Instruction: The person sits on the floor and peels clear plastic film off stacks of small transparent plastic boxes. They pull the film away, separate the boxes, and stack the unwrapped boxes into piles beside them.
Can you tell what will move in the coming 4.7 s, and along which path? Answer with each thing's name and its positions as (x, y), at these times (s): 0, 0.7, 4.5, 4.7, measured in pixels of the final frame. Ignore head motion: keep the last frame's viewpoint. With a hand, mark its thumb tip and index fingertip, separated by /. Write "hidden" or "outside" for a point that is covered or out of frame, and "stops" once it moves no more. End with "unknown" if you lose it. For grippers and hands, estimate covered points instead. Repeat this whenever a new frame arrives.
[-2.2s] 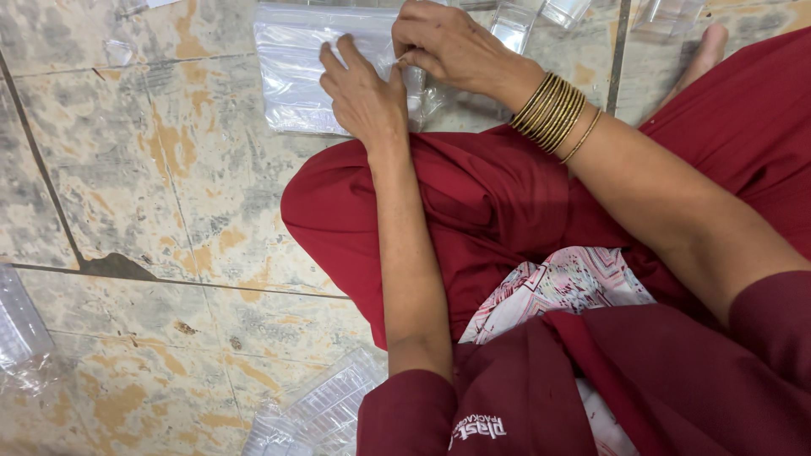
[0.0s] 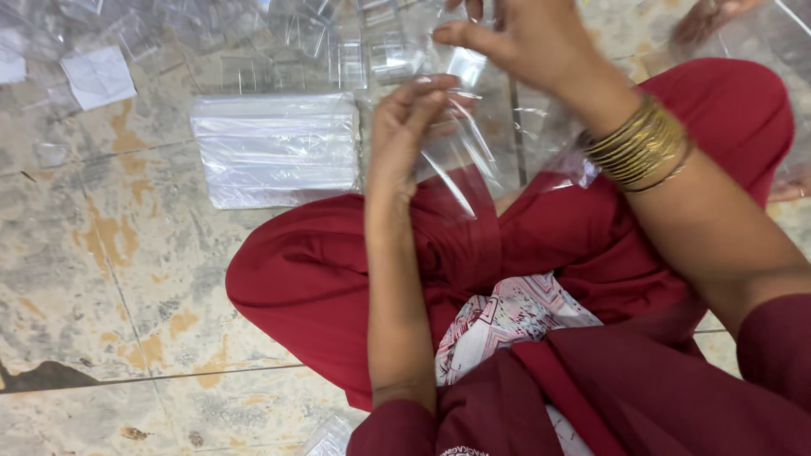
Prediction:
clear plastic bag: (475, 146) (453, 121) (485, 118) (489, 129)
left hand: (446, 87)/(449, 82) (411, 84)/(398, 112) (427, 89)/(438, 105) (438, 93)/(431, 110)
right hand: (450, 37)/(472, 23) (442, 114)/(423, 44) (467, 66)/(469, 57) (459, 73)/(456, 69)

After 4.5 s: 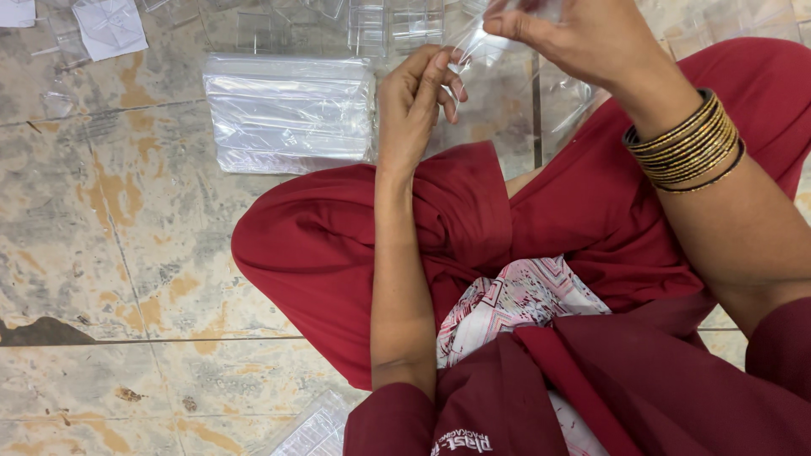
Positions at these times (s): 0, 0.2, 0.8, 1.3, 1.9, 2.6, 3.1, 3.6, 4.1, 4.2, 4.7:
clear plastic bag: (507, 89) (510, 101) (496, 98) (503, 99) (500, 101) (502, 103) (491, 95) (490, 96) (494, 95) (495, 100) (443, 70)
left hand: (449, 53)/(459, 72) (460, 58)/(451, 77) (459, 60)/(443, 80) (464, 65)/(457, 74) (461, 52)/(442, 87) (454, 45)/(469, 76) (458, 39)/(452, 80) (467, 53)/(436, 84) (450, 54)/(445, 67) (435, 52)/(436, 58) (357, 84)/(365, 78)
right hand: (492, 31)/(495, 22) (484, 38)/(480, 35) (490, 35)/(483, 32) (498, 13)/(482, 19) (483, 34)/(482, 27) (476, 16)/(472, 33) (486, 1)/(480, 12) (480, 17)/outside (458, 70)/(475, 54) (464, 66)/(483, 53) (494, 123)/(492, 102)

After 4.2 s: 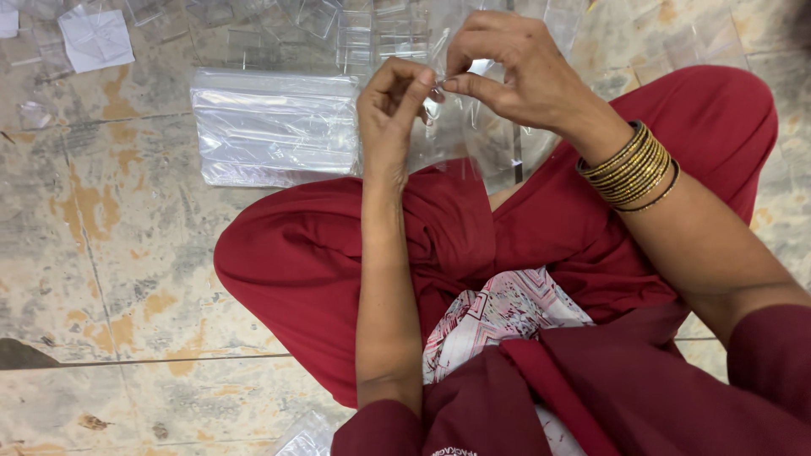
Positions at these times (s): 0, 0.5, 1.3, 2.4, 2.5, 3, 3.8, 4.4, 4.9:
clear plastic bag: (479, 120) (428, 91) (446, 29) (603, 91) (591, 80) (672, 125) (665, 118) (613, 131) (571, 195)
long stack of clear plastic boxes: hidden hidden (713, 130) (630, 166) (641, 164) (655, 198) (653, 179) (610, 173) (581, 206)
left hand: (420, 74)/(422, 80) (344, 102)/(352, 97) (337, 93)/(355, 14) (635, 216)/(698, 210) (645, 223)/(691, 218) (562, 91)/(559, 82) (580, 140)/(566, 115) (635, 318)/(620, 299) (582, 208)/(557, 188)
right hand: (449, 87)/(467, 76) (478, 142)/(476, 122) (698, 149)/(740, 130) (641, 258)/(704, 161) (643, 258)/(691, 164) (660, 246)/(684, 165) (676, 229)/(682, 161) (623, 201)/(655, 133) (599, 259)/(637, 169)

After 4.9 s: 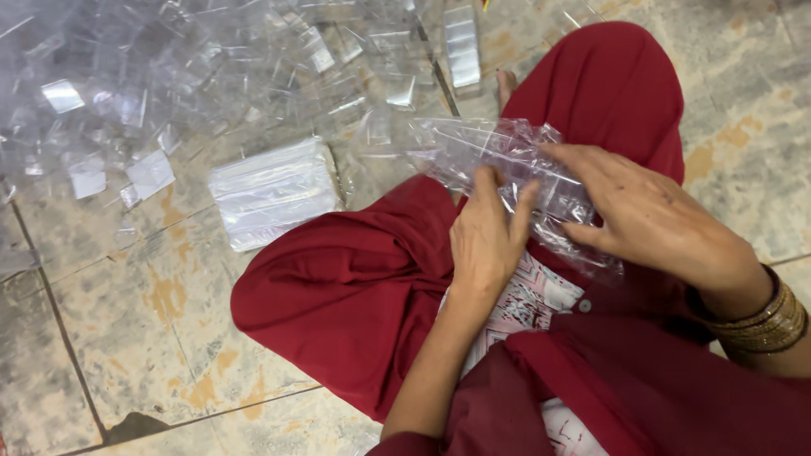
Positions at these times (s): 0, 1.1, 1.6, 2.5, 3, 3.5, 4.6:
clear plastic bag: (507, 177) (463, 206) (431, 211) (447, 220) (462, 193) (504, 194) (495, 196)
long stack of clear plastic boxes: (520, 184) (444, 192) (418, 185) (438, 256) (425, 211) (450, 203) (426, 193)
long stack of clear plastic boxes: hidden (667, 66) (605, 204) (503, 256) (472, 197) (476, 175) (448, 159)
short stack of clear plastic boxes: (461, 47) (461, 47) (461, 47) (461, 47) (461, 47) (461, 47) (402, 40)
left hand: (520, 185)/(496, 175) (456, 219)/(459, 217) (443, 194)/(439, 193) (525, 241)/(518, 226) (537, 252)/(534, 228) (571, 268)/(565, 225) (339, 108)/(330, 95)
right hand: (556, 226)/(550, 136) (666, 116)/(695, 85) (698, 217)/(683, 152) (597, 327)/(548, 254) (528, 217)/(502, 173) (576, 208)/(549, 183) (413, 3)/(415, 8)

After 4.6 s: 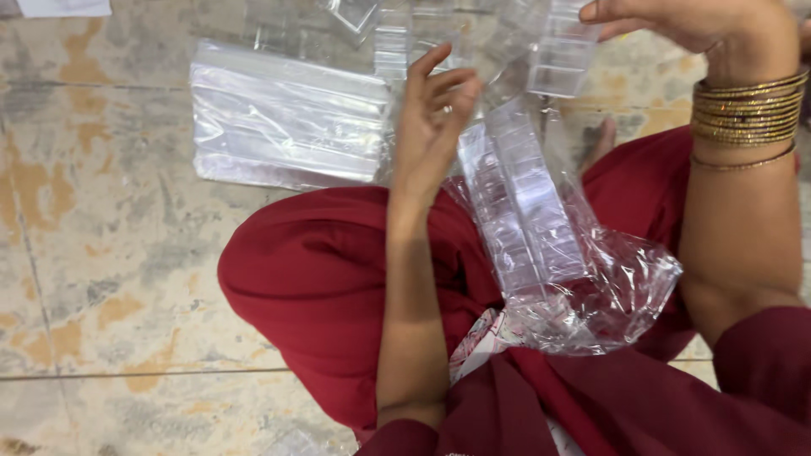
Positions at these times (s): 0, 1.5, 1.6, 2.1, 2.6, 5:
short stack of clear plastic boxes: (564, 48) (506, 56) (503, 55) (475, 104) (496, 98) (492, 103)
left hand: (478, 93)/(448, 57) (458, 131)/(460, 72) (416, 99)/(459, 69) (451, 101)/(457, 76) (439, 93)/(440, 65) (474, 114)/(473, 103)
right hand: (590, 12)/(580, 14) (543, 78)/(544, 76) (542, 76)/(545, 75) (523, 89)/(526, 76) (542, 158)/(539, 87) (490, 121)/(505, 67)

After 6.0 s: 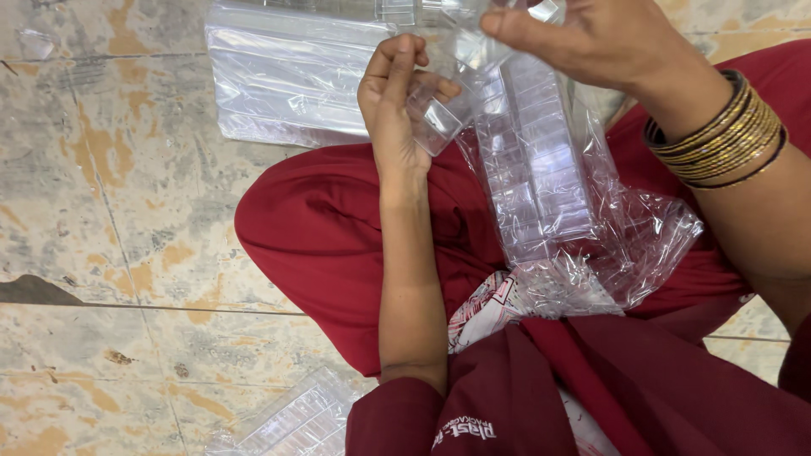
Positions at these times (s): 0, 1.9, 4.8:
short stack of clear plastic boxes: (471, 57) (443, 69) (432, 121)
left hand: (409, 47)/(424, 51) (396, 52)/(414, 30) (388, 40)/(441, 48)

